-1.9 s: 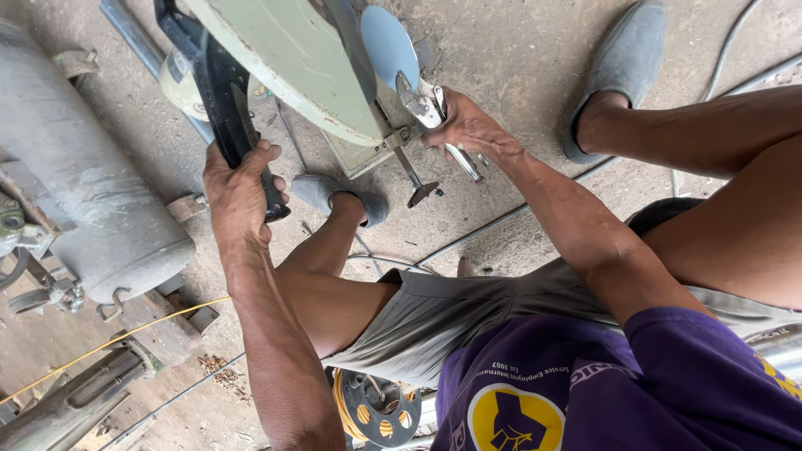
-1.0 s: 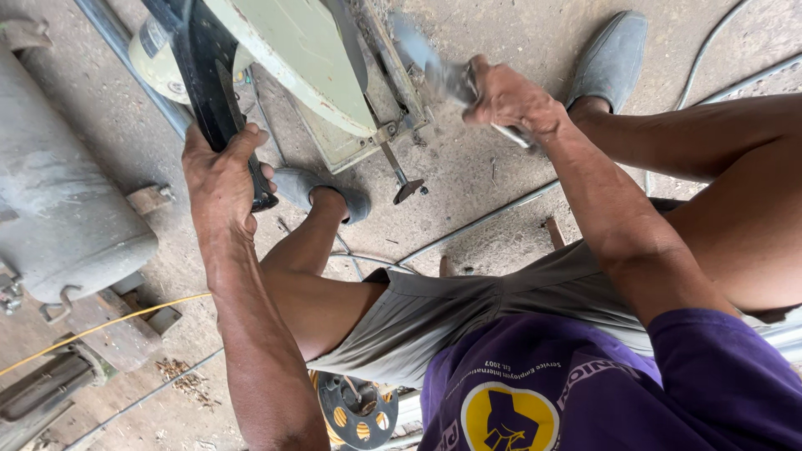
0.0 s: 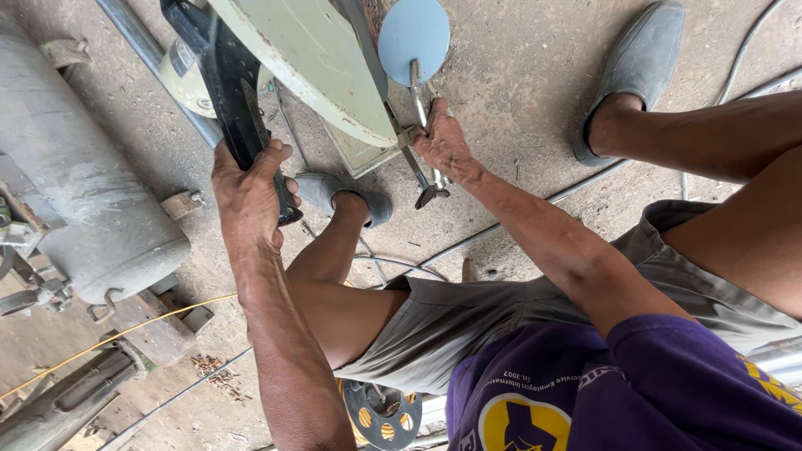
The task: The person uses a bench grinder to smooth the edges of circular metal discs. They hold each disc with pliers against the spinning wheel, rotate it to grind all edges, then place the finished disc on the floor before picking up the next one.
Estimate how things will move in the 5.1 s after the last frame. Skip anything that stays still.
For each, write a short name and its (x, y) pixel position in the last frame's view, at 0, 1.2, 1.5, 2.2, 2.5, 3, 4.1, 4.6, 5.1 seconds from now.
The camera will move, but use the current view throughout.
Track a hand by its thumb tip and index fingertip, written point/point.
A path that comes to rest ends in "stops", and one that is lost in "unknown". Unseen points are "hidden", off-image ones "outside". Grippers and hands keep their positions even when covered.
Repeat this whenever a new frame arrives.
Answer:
round light-blue metal disc: (414, 41) (417, 106) (432, 41) (409, 33) (409, 37) (416, 47) (414, 50) (433, 1) (406, 11)
silver locking pliers: (425, 125) (472, 135) (492, 79) (474, 50) (476, 46) (485, 33) (487, 33) (501, 54) (466, 54)
pale green chop saw arm with black handle: (278, 63) (271, 82) (271, 69) (272, 35) (272, 39) (269, 45) (270, 43) (264, 33) (264, 39)
right hand: (421, 129)/(427, 113) (481, 149)/(470, 133) (489, 91)/(487, 77) (481, 67)/(468, 47) (485, 62)/(467, 40) (486, 54)/(464, 29) (482, 55)/(466, 34) (480, 72)/(480, 50) (450, 58)/(442, 49)

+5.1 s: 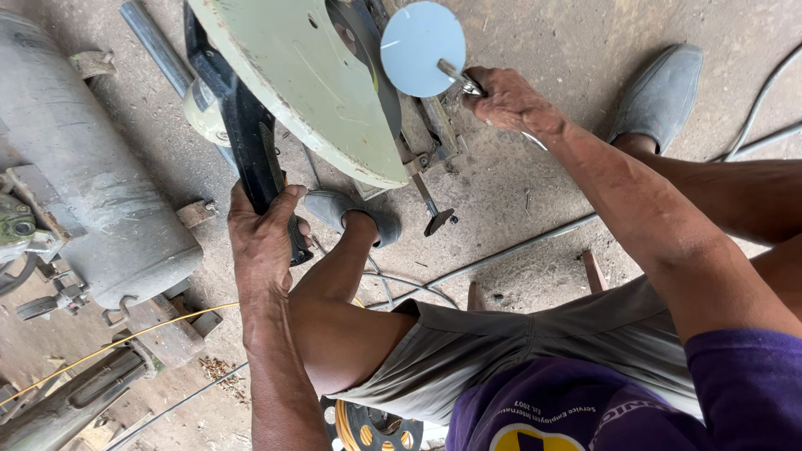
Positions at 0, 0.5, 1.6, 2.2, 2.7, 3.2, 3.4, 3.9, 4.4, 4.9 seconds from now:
round light-blue metal disc: (422, 49) (426, 78) (413, 82) (421, 120) (426, 68) (481, 44) (442, 76) (409, 100) (427, 124) (444, 69)
silver locking pliers: (480, 91) (487, 94) (450, 148) (490, 156) (462, 154) (488, 137) (470, 157) (453, 165) (489, 146) (475, 138)
pale green chop saw arm with black handle: (283, 90) (290, 87) (288, 87) (291, 90) (290, 93) (285, 97) stops
right hand: (464, 95)/(456, 85) (490, 107)/(477, 98) (427, 141)/(428, 147) (467, 173)/(474, 171) (439, 159)/(453, 114) (461, 145)/(483, 107) (456, 169)/(463, 125) (449, 179)/(451, 139) (492, 163)/(470, 135) (466, 118)/(467, 98)

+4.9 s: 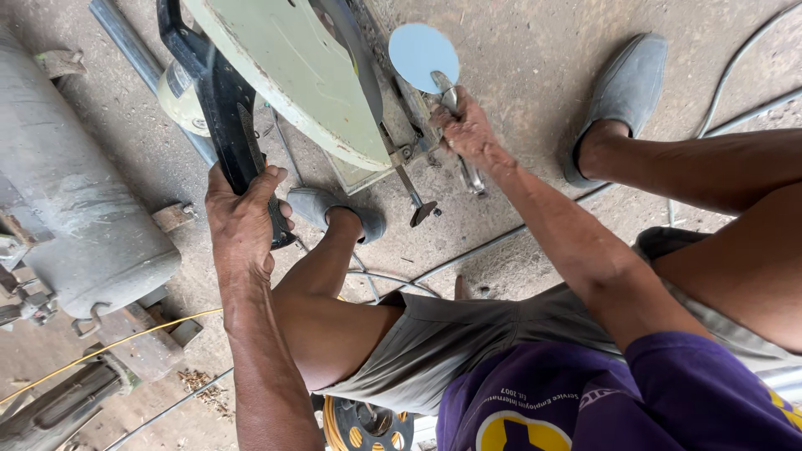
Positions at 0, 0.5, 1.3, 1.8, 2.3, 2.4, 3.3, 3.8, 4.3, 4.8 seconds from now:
round light-blue metal disc: (424, 58) (400, 97) (408, 50) (403, 56) (402, 57) (404, 61) (403, 59) (417, 79) (408, 51) (408, 69)
silver locking pliers: (456, 127) (451, 151) (424, 128) (402, 134) (402, 136) (405, 140) (415, 136) (464, 136) (453, 96) (465, 98)
pale green chop saw arm with black handle: (267, 75) (267, 76) (268, 78) (265, 81) (266, 78) (268, 78) (268, 79) (270, 91) (269, 86) (264, 94)
right hand: (447, 106)/(448, 88) (424, 142)/(420, 128) (438, 89)/(416, 101) (389, 114)/(400, 94) (375, 129)/(393, 101) (388, 145)/(401, 110) (411, 118)/(417, 118) (462, 109)/(451, 123) (454, 110)/(450, 99) (464, 115)/(457, 103)

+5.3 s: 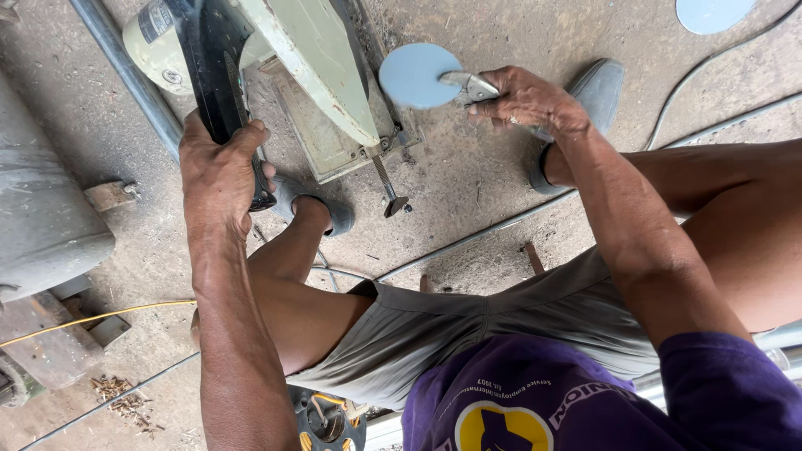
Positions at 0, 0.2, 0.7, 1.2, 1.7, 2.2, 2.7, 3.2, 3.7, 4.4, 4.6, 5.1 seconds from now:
round light-blue metal disc: (421, 75) (434, 54) (436, 33) (388, 73) (379, 85) (387, 96) (426, 58) (387, 74) (395, 98) (382, 52) (379, 71) (386, 92)
silver locking pliers: (494, 95) (496, 119) (466, 120) (403, 146) (398, 154) (432, 157) (453, 142) (418, 147) (461, 144) (399, 123) (399, 133) (412, 152)
pale green chop saw arm with black handle: (257, 48) (251, 43) (247, 34) (266, 26) (267, 26) (268, 36) (256, 37) (258, 40) (263, 33) (254, 24) (256, 24) (260, 34)
left hand: (261, 124)/(238, 112) (261, 126)/(236, 112) (261, 124)/(236, 113) (264, 119)/(242, 109) (263, 119)/(243, 111) (264, 127)/(241, 111) (254, 95)/(246, 122) stops
right hand: (471, 117)/(463, 99) (466, 119)/(463, 96) (442, 126)/(449, 98) (393, 127)/(397, 121) (411, 115)/(388, 127) (423, 130)/(417, 129) (428, 142)/(425, 126) (394, 127)/(394, 131) (435, 145)/(435, 147) (395, 142)/(424, 80) (400, 154)/(426, 93) (412, 170)/(428, 114)

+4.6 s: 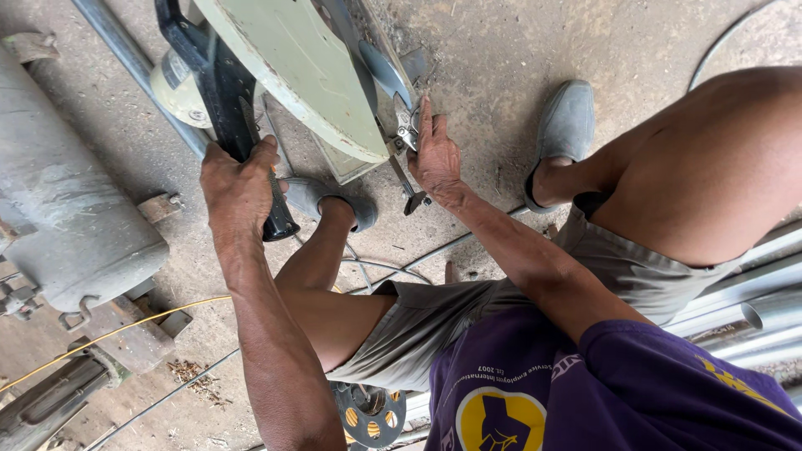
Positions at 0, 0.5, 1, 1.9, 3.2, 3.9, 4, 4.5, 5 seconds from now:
round light-blue metal disc: (386, 76) (395, 96) (429, 96) (440, 45) (393, 38) (400, 56) (410, 74) (403, 58) (396, 76)
silver locking pliers: (411, 135) (425, 152) (466, 152) (462, 114) (412, 106) (458, 94) (471, 103) (404, 129) (410, 144)
pale green chop saw arm with black handle: (263, 69) (268, 81) (262, 85) (258, 77) (265, 65) stops
right hand: (414, 154)/(434, 94) (427, 168)/(438, 114) (457, 164)/(468, 134) (446, 129)/(463, 79) (405, 129)/(432, 76) (458, 123)/(438, 78) (468, 129)/(450, 91) (392, 145)/(413, 96) (424, 117)/(402, 151)

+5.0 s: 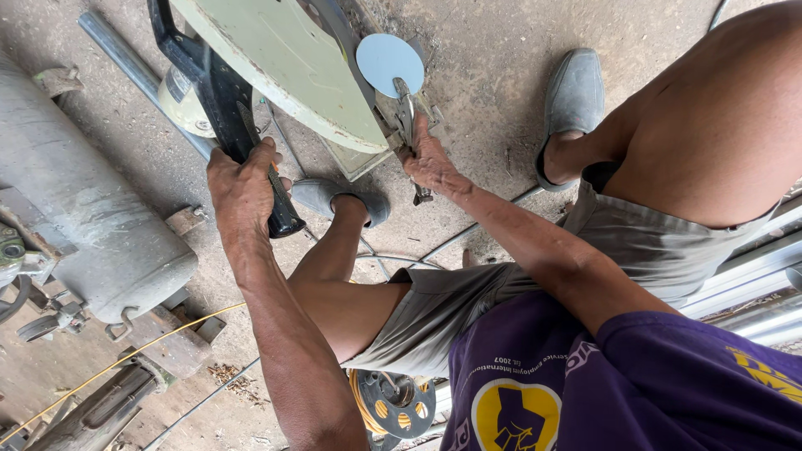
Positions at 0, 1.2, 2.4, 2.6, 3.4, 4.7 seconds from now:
round light-blue metal disc: (390, 65) (445, 27) (375, 74) (396, 95) (430, 130) (401, 152)
silver locking pliers: (411, 133) (459, 103) (440, 135) (459, 124) (510, 199) (494, 187)
pale green chop saw arm with black handle: (261, 70) (262, 70) (259, 93) (264, 100) (229, 154) (229, 154)
left hand: (270, 142)/(256, 146) (269, 143)/(253, 143) (267, 142)/(257, 149) (267, 143)/(265, 157) (293, 196)/(311, 169) (446, 208)/(438, 215)
right hand: (422, 103)/(404, 140) (443, 124)/(454, 99) (449, 161)/(448, 134) (477, 143)/(467, 123) (497, 232)/(483, 203) (497, 212)/(520, 193)

